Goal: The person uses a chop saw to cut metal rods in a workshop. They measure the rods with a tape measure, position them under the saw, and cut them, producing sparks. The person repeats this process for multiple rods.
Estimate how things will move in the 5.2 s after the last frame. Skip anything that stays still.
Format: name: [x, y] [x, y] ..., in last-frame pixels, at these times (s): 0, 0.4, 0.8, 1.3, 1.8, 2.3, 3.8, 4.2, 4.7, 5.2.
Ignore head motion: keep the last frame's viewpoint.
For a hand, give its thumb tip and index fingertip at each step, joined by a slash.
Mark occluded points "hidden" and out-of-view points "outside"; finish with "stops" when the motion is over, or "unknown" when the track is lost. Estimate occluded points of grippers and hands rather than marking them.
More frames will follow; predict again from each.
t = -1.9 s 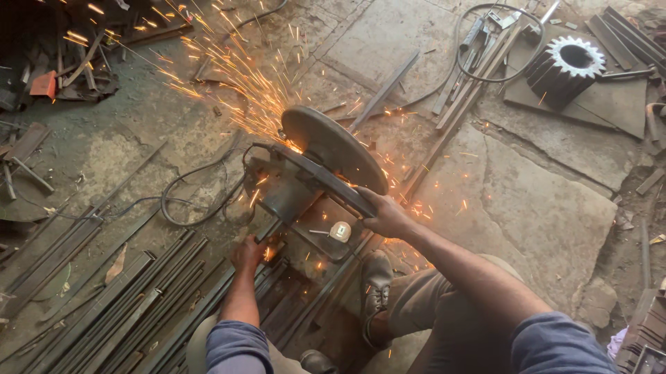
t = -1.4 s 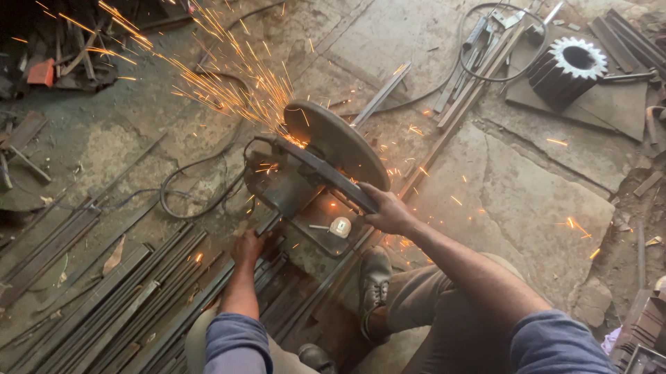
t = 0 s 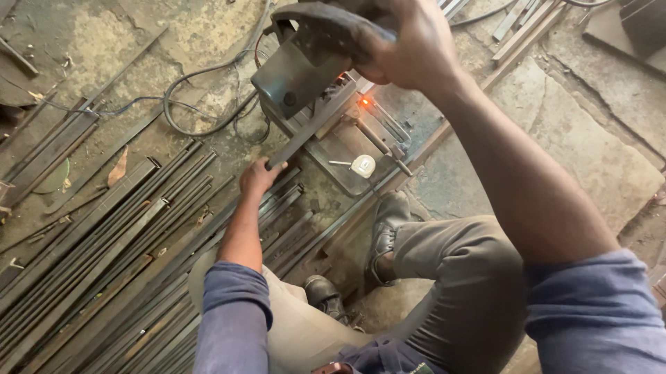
chop saw: [312, 62] [311, 34] [312, 30] [309, 28] [310, 28] [308, 35] [312, 27] [304, 27] stops
long square metal rod: [281, 159] [265, 168] [266, 167] [286, 156] [294, 153] [281, 164] [282, 166] [273, 173] stops
left hand: [286, 166]/[267, 160] [243, 206]/[223, 191] [224, 229]/[203, 207] [259, 194]/[241, 181] [292, 165]/[274, 151] [259, 193]/[236, 182] [284, 198]/[270, 181] [285, 202]/[269, 188] [285, 208]/[268, 190] [282, 208]/[265, 191]
right hand: [355, 28]/[365, 6] outside outside outside outside outside outside [251, 313]/[222, 288] [256, 214]/[262, 203] [254, 216]/[249, 208]

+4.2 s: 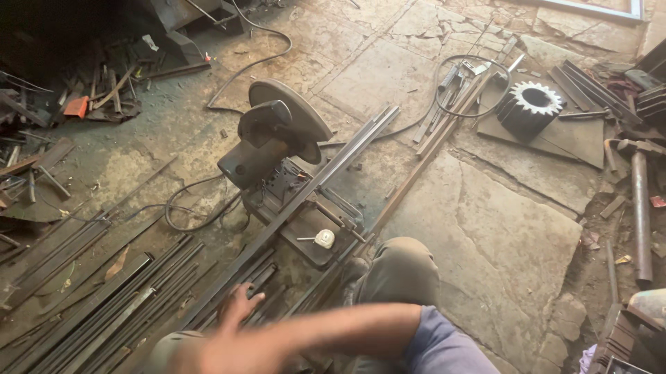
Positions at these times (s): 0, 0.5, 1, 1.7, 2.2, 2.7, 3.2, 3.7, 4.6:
white tape measure: [325, 238] [325, 238] [325, 238] [325, 238] [325, 238] [325, 238] [318, 239] [316, 235] [205, 291]
left hand: [264, 293]/[251, 282] [263, 295]/[249, 281] [261, 296]/[247, 283] [264, 296]/[250, 284] [267, 297]/[253, 284] [266, 308]/[251, 294] [269, 294]/[258, 280] [269, 284]/[256, 263] [222, 287]/[218, 268]
right hand: [215, 363]/[191, 339] [239, 316]/[246, 304] [235, 308]/[231, 303] [249, 311]/[248, 288] [249, 305]/[261, 300] [234, 265]/[231, 255] [319, 259]/[318, 231] [308, 238]/[315, 225] [353, 178]/[349, 188]

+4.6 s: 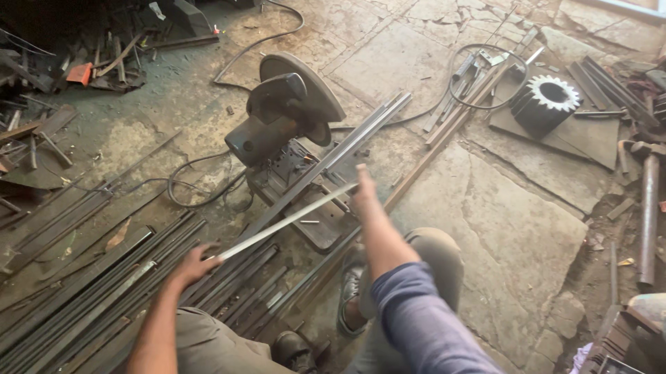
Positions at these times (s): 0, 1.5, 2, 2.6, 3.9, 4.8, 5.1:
white tape measure: [211, 260] [235, 253] [235, 254] [237, 246] [243, 233] stops
left hand: [227, 258]/[223, 240] [248, 256]/[238, 249] [247, 255]/[240, 255] [245, 249]/[238, 250] [250, 235]/[244, 236] stops
right hand: [362, 160]/[357, 170] [328, 189]/[325, 190] [348, 182]/[341, 184] [318, 221]/[322, 217] [317, 271]/[324, 233] stops

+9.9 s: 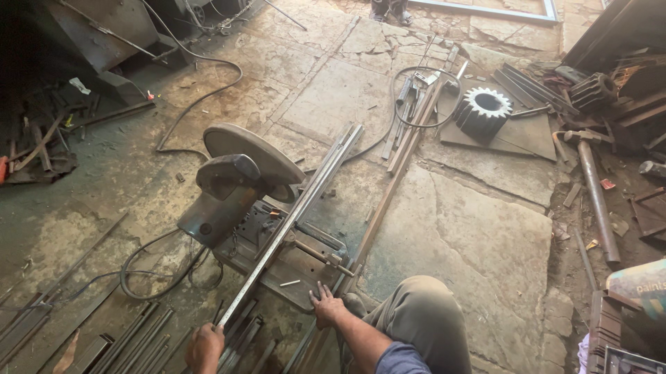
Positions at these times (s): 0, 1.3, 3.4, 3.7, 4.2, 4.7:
right hand: [320, 328]/[308, 289] [322, 328]/[310, 288] [337, 255]/[331, 236] [329, 260]/[322, 241] stops

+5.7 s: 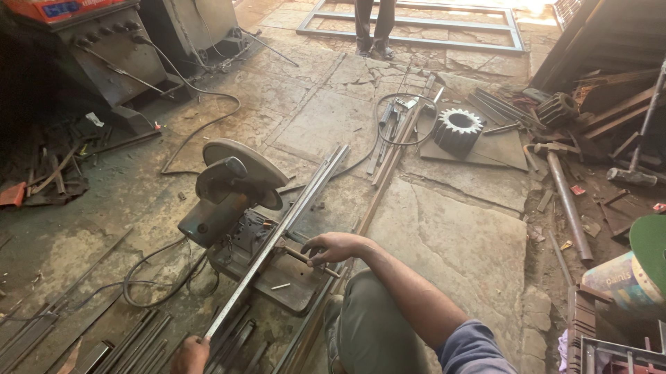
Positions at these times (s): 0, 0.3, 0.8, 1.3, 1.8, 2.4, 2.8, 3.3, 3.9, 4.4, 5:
white tape measure: [203, 341] [202, 339] [196, 341] [204, 339] [216, 335] [214, 336] [214, 336] [214, 336] [211, 336] [204, 339] [206, 344]
left hand: [209, 334]/[197, 342] [209, 332]/[197, 335] [205, 332]/[192, 336] [214, 327]/[202, 330] [226, 326]/[211, 327] [224, 326]/[208, 328] [224, 327]/[208, 328] [223, 328]/[207, 330] [220, 328]/[206, 332] [213, 330]/[201, 333] [213, 336]/[202, 339]
right hand: [309, 265]/[303, 252] [311, 264]/[305, 251] [312, 253]/[304, 240] [252, 265]/[236, 244] [280, 284]/[262, 266] [288, 278]/[271, 260] [286, 278]/[269, 261] [287, 278]/[270, 261] [285, 276]/[270, 261] [285, 276]/[271, 261] [294, 285]/[291, 276]

